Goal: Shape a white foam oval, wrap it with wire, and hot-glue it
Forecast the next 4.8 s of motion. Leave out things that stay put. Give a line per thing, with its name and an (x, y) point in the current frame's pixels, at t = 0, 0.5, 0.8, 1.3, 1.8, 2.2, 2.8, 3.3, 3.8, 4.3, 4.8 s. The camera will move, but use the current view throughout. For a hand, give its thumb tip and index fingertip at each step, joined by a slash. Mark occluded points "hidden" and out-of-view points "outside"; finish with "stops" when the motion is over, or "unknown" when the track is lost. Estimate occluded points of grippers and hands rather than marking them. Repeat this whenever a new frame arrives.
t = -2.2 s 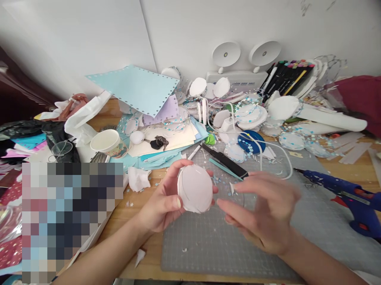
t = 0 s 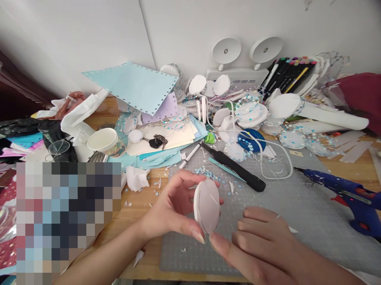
white foam oval: (207, 206) (207, 208) (201, 198) (200, 203) (205, 212) (204, 206) (196, 203) (194, 204) (196, 205) (204, 196) (201, 195)
thin silver wire: (226, 234) (225, 231) (225, 225) (224, 210) (228, 219) (222, 206) (219, 217) (218, 222) (217, 213) (217, 213) (218, 205)
left hand: (201, 246)/(202, 183) (200, 246)/(203, 184) (192, 222)/(198, 176) (183, 221)/(197, 177) (182, 214)/(208, 184) (184, 186)/(209, 189) (179, 170)/(210, 190) (179, 169)/(215, 195) (186, 170)/(222, 200) (185, 178)/(198, 220) (187, 184)/(185, 214)
right hand: (218, 241)/(205, 240) (214, 230)/(210, 242) (218, 238)/(208, 236) (232, 235)/(213, 240) (224, 231)/(208, 239) (224, 231)/(202, 228) (224, 228)/(207, 231) (224, 232)/(203, 230) (218, 231)/(200, 231) (221, 227)/(204, 222) (218, 222)/(203, 222)

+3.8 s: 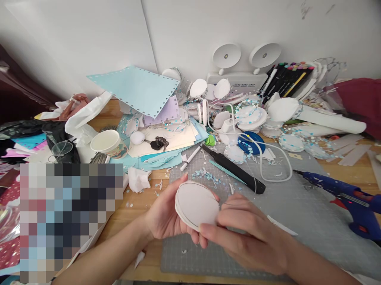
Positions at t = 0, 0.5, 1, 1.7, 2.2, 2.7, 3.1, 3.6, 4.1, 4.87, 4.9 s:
white foam oval: (197, 206) (205, 197) (203, 196) (210, 190) (207, 189) (215, 178) (205, 194) (202, 198) (201, 198) (202, 199) (203, 200)
thin silver wire: (218, 214) (218, 213) (219, 206) (229, 199) (222, 202) (228, 194) (217, 213) (215, 219) (218, 202) (230, 174) (231, 174)
left hand: (187, 171)/(223, 201) (187, 179)/(199, 220) (189, 185)/(187, 215) (187, 194)/(192, 195) (192, 191)/(185, 210) (193, 196)/(197, 197) (198, 211)/(200, 171) (208, 231)/(198, 178) (206, 228)/(202, 179) (203, 218)/(202, 176) (202, 219)/(201, 175)
right hand: (219, 232)/(202, 231) (222, 227)/(205, 222) (219, 222)/(205, 222) (224, 211)/(216, 216) (221, 213)/(210, 214) (231, 197)/(220, 202) (226, 216)/(216, 220) (225, 225)/(215, 223) (227, 208)/(219, 206) (238, 176)/(234, 172) (238, 174)/(234, 171)

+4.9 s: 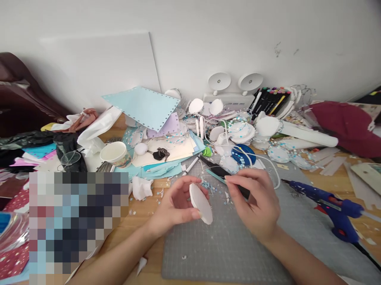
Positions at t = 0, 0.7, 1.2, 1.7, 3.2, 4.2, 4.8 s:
white foam oval: (201, 203) (200, 209) (200, 208) (197, 193) (202, 200) (202, 202) (201, 203)
blue hot glue gun: (327, 202) (327, 202) (323, 201) outside (256, 193) (260, 195) (263, 200)
left hand: (201, 219)/(199, 182) (197, 219)/(199, 181) (197, 222)/(201, 187) (196, 202)/(196, 176) (206, 224)/(198, 180) (203, 230)/(199, 183) (202, 230)/(199, 183)
right hand: (230, 181)/(226, 178) (294, 224)/(293, 210) (317, 212)/(338, 222) (332, 188)/(365, 210) (234, 192)/(243, 196) (239, 193)/(247, 201) (241, 195)/(247, 202)

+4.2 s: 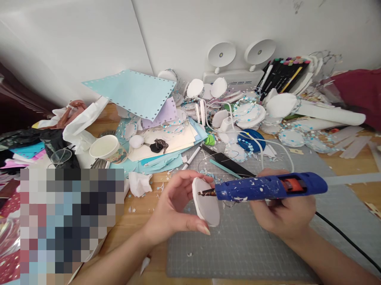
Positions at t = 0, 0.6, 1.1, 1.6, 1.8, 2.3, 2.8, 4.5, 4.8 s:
white foam oval: (206, 202) (205, 203) (205, 201) (202, 198) (201, 198) (199, 195) (200, 195) (196, 194) (195, 191)
blue hot glue gun: (275, 188) (279, 193) (281, 198) (282, 201) (283, 202) (284, 204) (286, 204) (357, 189) (357, 189)
left hand: (209, 237)/(201, 179) (207, 238)/(201, 179) (205, 233)/(201, 179) (199, 225)/(199, 175) (197, 223)/(198, 174) (192, 215)/(196, 171) (191, 214)/(196, 171) (186, 200)/(196, 170) (185, 203)/(193, 167)

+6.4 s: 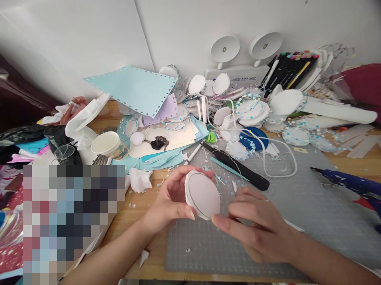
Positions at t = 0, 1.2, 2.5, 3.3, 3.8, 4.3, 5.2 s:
white foam oval: (202, 195) (206, 200) (199, 203) (206, 225) (209, 201) (211, 197) (214, 209)
thin silver wire: (214, 219) (221, 225) (216, 228) (231, 216) (232, 205) (232, 201) (237, 214)
left hand: (196, 217)/(200, 171) (192, 195)/(213, 180) (178, 217)/(212, 176) (186, 213)/(228, 228) (195, 202)/(220, 201) (196, 190)/(205, 213) (202, 212)/(210, 220)
right hand: (232, 220)/(212, 221) (230, 224)/(216, 230) (244, 230)/(232, 240) (222, 210)/(223, 209) (227, 192)/(228, 192) (227, 190)/(227, 190) (230, 198)/(230, 203)

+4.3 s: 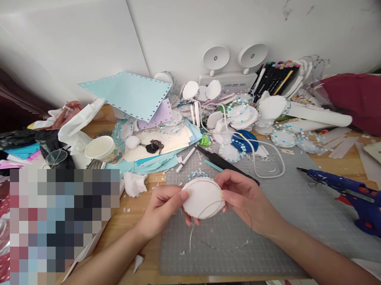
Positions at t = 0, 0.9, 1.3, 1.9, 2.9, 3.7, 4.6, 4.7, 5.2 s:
white foam oval: (203, 198) (206, 210) (201, 209) (190, 202) (192, 206) (191, 202) (192, 194) (194, 192) (203, 201)
thin silver wire: (222, 201) (226, 213) (218, 202) (213, 187) (213, 191) (212, 187) (212, 179) (212, 177) (221, 192)
left hand: (188, 192)/(197, 214) (193, 213)/(202, 220) (186, 202)/(176, 224) (176, 192)/(167, 213) (177, 194)/(167, 215) (176, 192)/(167, 214) (175, 188)/(172, 212) (176, 189)/(174, 212) (186, 200)/(182, 220)
right hand: (218, 191)/(218, 191) (220, 198)/(220, 203) (215, 196)/(211, 198) (228, 176)/(223, 184) (215, 185)/(215, 192) (220, 180)/(218, 189) (215, 183)/(217, 187) (215, 181)/(210, 184) (217, 199)/(214, 215)

